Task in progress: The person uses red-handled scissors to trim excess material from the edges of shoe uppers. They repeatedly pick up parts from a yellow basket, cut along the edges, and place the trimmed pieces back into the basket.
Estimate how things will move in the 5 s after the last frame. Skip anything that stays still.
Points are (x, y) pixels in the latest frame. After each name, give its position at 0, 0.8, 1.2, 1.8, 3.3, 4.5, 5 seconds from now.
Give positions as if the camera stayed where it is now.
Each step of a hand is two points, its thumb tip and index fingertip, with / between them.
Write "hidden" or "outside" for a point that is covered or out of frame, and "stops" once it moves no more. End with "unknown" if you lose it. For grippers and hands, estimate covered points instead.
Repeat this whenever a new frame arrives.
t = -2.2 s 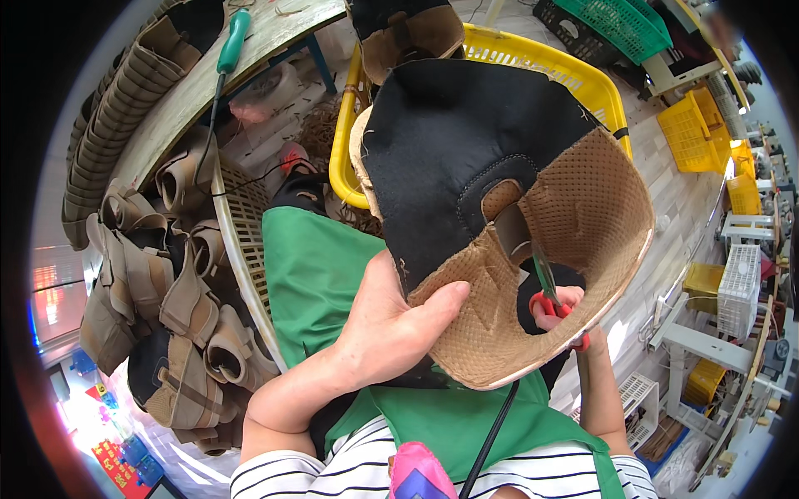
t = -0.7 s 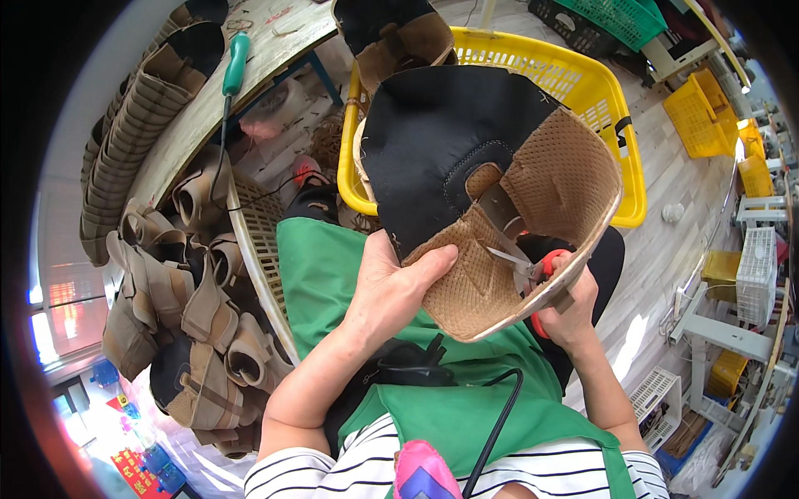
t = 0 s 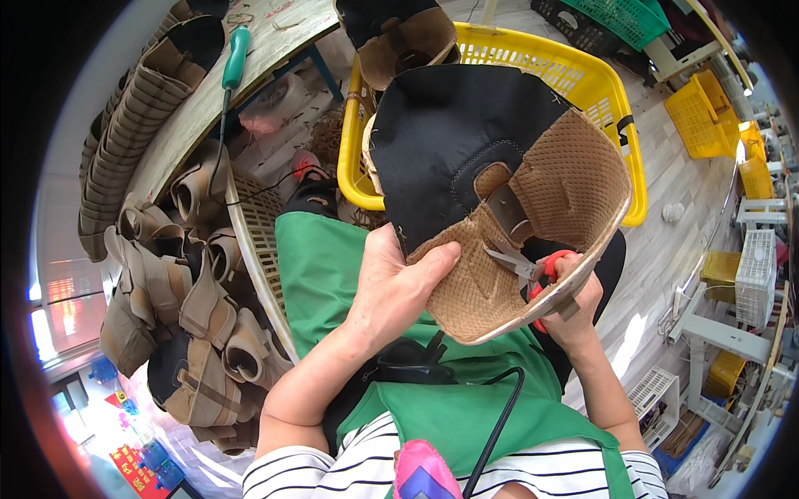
red-handled scissors: (533, 272) (549, 259) (584, 230) (574, 159) (590, 185) (559, 309) (572, 309)
tan and black shoe upper: (497, 196) (487, 191) (415, 101) (405, 16) (397, 16) stops
tan and black shoe upper: hidden hidden hidden (482, 136) (521, 163) (522, 230) (525, 236)
left hand: (457, 246)/(463, 224) (446, 243)/(451, 220) (362, 151)/(364, 124) (365, 56)/(349, 50) (532, 202)/(504, 168) (468, 292)/(470, 261) (470, 296)/(473, 263)
right hand: (538, 280)/(554, 280) (554, 279)/(564, 270) (580, 247)/(595, 246) (561, 167)/(565, 168) (578, 198)/(582, 194) (549, 334)/(537, 311) (551, 331)/(544, 312)

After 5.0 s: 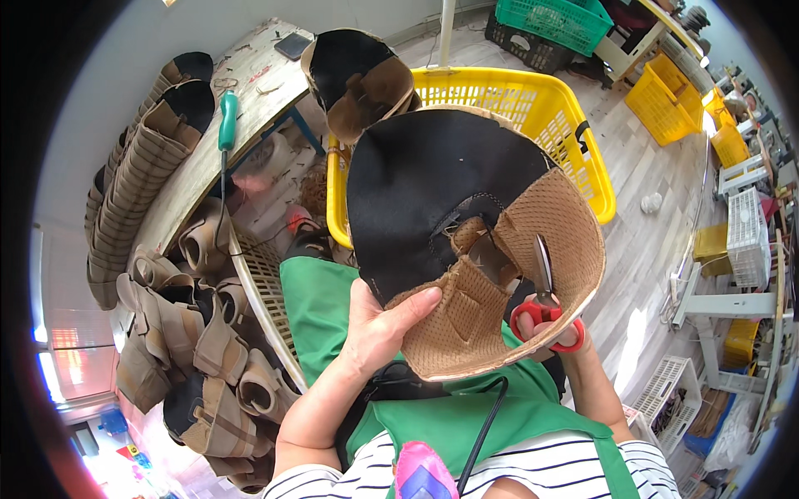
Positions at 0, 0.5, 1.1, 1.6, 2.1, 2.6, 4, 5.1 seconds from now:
red-handled scissors: (548, 303) (537, 307) (542, 306) (516, 284) (511, 284) (514, 278) (530, 284) (545, 238)
tan and black shoe upper: (474, 237) (458, 222) (461, 232) (467, 234) (471, 233) (474, 234) (452, 219) (403, 156)
left hand: (438, 293)/(438, 267) (425, 280)/(428, 260) (428, 287)/(427, 264) (438, 285)/(439, 261) (443, 282)/(442, 256) (451, 285)/(449, 262) (417, 273)/(419, 250) (365, 184)/(359, 164)
right hand: (531, 326)/(524, 311) (523, 332)/(527, 327) (533, 337)/(525, 315) (508, 313)/(517, 276) (510, 304)/(519, 284) (507, 307)/(520, 275) (525, 306)/(531, 288) (533, 251)/(541, 248)

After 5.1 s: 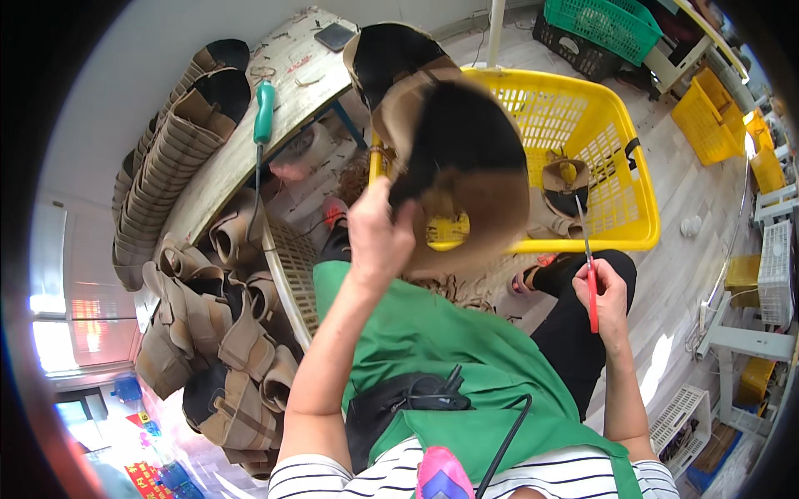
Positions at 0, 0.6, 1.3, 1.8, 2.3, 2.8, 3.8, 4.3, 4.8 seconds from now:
red-handled scissors: (589, 267) (534, 110) (464, 128) (518, 127) (517, 160) (565, 149) (620, 272) (642, 288) (569, 332)
tan and black shoe upper: (452, 172) (402, 74) (412, 63) (406, 69) stops
tan and black shoe upper: hidden (491, 149) (491, 149) (491, 149) (491, 149) (521, 128) (571, 245) (493, 266) (530, 305)
left hand: (409, 198)/(404, 176) (381, 100)/(361, 91) (379, 85)/(361, 68) (380, 99)/(350, 85) (430, 234)/(432, 219) (531, 217)/(508, 207) (480, 262)/(473, 236) (460, 293)/(452, 261) (473, 333)/(472, 289)
right hand: (576, 280)/(584, 277) (517, 115)/(528, 118) (455, 109)/(448, 121) (503, 126)/(509, 131) (513, 166)/(525, 166) (564, 164)/(574, 161) (595, 285)/(605, 280) (622, 311)/(618, 306) (575, 337)/(551, 324)

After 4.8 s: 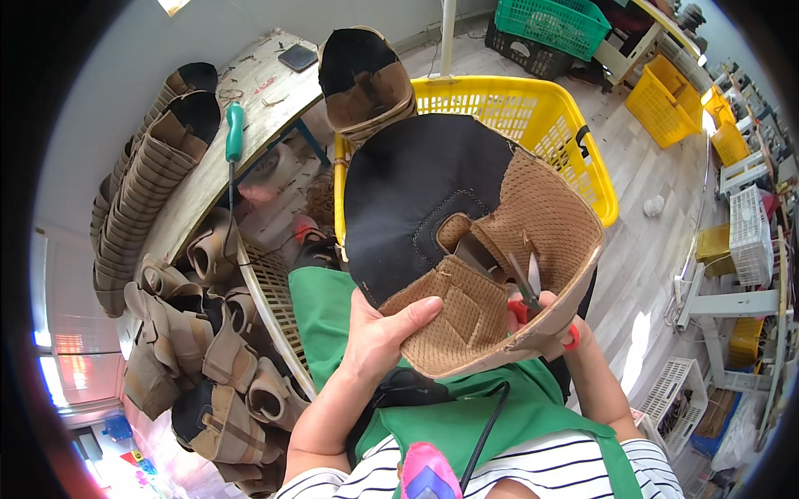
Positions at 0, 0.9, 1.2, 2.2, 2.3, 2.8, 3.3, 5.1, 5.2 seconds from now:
red-handled scissors: (534, 306) (544, 310) (541, 306) (541, 310) (544, 304) (543, 300) (540, 296) (519, 288) (524, 283)
left hand: (437, 300)/(431, 263) (432, 293)/(423, 259) (432, 296)/(422, 258) (433, 296)/(423, 257) (431, 295)/(422, 256) (437, 298)/(429, 261) (442, 294)/(436, 261) (452, 285)/(445, 258) (451, 284)/(444, 257)
right hand: (541, 309)/(516, 301) (537, 333)/(527, 328) (537, 335)/(531, 322) (545, 341)/(543, 326) (542, 335)/(539, 323) (544, 325)/(535, 315) (534, 333)/(529, 316) (524, 301)/(535, 298) (525, 298)/(536, 295)

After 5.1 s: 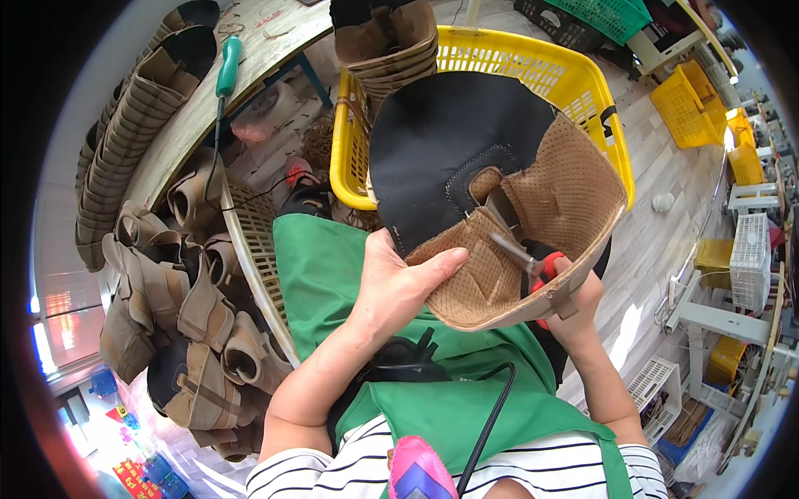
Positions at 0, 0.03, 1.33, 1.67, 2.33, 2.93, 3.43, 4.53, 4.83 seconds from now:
red-handled scissors: (534, 266) (540, 261) (578, 247) (578, 226) (569, 150) (558, 161) (559, 104) (527, 269) (540, 253)
tan and black shoe upper: (494, 196) (495, 193) (417, 164) (370, 22) (395, 12) stops
tan and black shoe upper: hidden hidden (541, 148) (541, 148) (541, 148) (539, 156) (539, 133) (476, 189) (474, 193)
left hand: (466, 254)/(460, 219) (464, 253)/(459, 219) (385, 211)/(381, 190) (334, 64)/(327, 51) (353, 43)/(324, 34) (321, 98)/(307, 80) (468, 134)/(469, 96) (444, 279)/(448, 240) (442, 285)/(452, 247)
right hand: (538, 280)/(550, 279) (539, 277)/(552, 276) (573, 266)/(582, 255) (565, 243)/(576, 238) (564, 154)/(569, 155) (563, 167)/(565, 162) (568, 116)/(564, 104) (531, 285)/(510, 270) (552, 262)/(512, 251)

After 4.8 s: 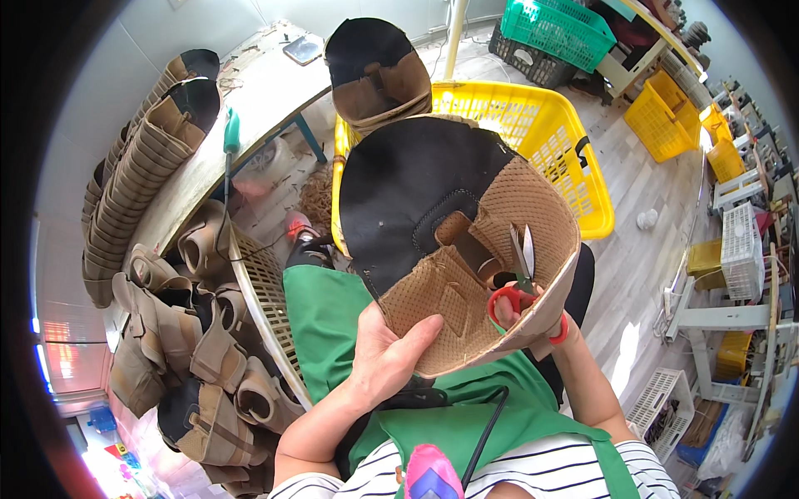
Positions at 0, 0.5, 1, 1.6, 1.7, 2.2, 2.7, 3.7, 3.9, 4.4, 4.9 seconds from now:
red-handled scissors: (526, 286) (531, 303) (526, 306) (505, 286) (510, 287) (500, 297) (505, 293) (560, 330) (561, 271) (571, 220) (537, 190)
tan and black shoe upper: (459, 240) (464, 235) (459, 232) (478, 242) (478, 241) (477, 241) (477, 242) (431, 207) (432, 218) (347, 65) (330, 77)
left hand: (438, 318)/(444, 286) (434, 317)/(439, 288) (431, 315)/(432, 281) (449, 316)/(451, 282) (450, 315)/(452, 283) (450, 313)/(454, 285) (452, 313)/(454, 287) (404, 286)/(400, 252) (376, 252)/(380, 232) (326, 91)/(320, 82) (328, 101)/(308, 96)
right hand: (536, 291)/(501, 287) (525, 325)/(513, 312) (527, 323)/(519, 324) (498, 311)/(509, 286) (503, 310)/(511, 287) (495, 316)/(509, 295) (501, 315)/(511, 294) (539, 315)/(544, 304) (550, 287)/(558, 286) (557, 233)/(561, 234) (535, 198)/(540, 202)

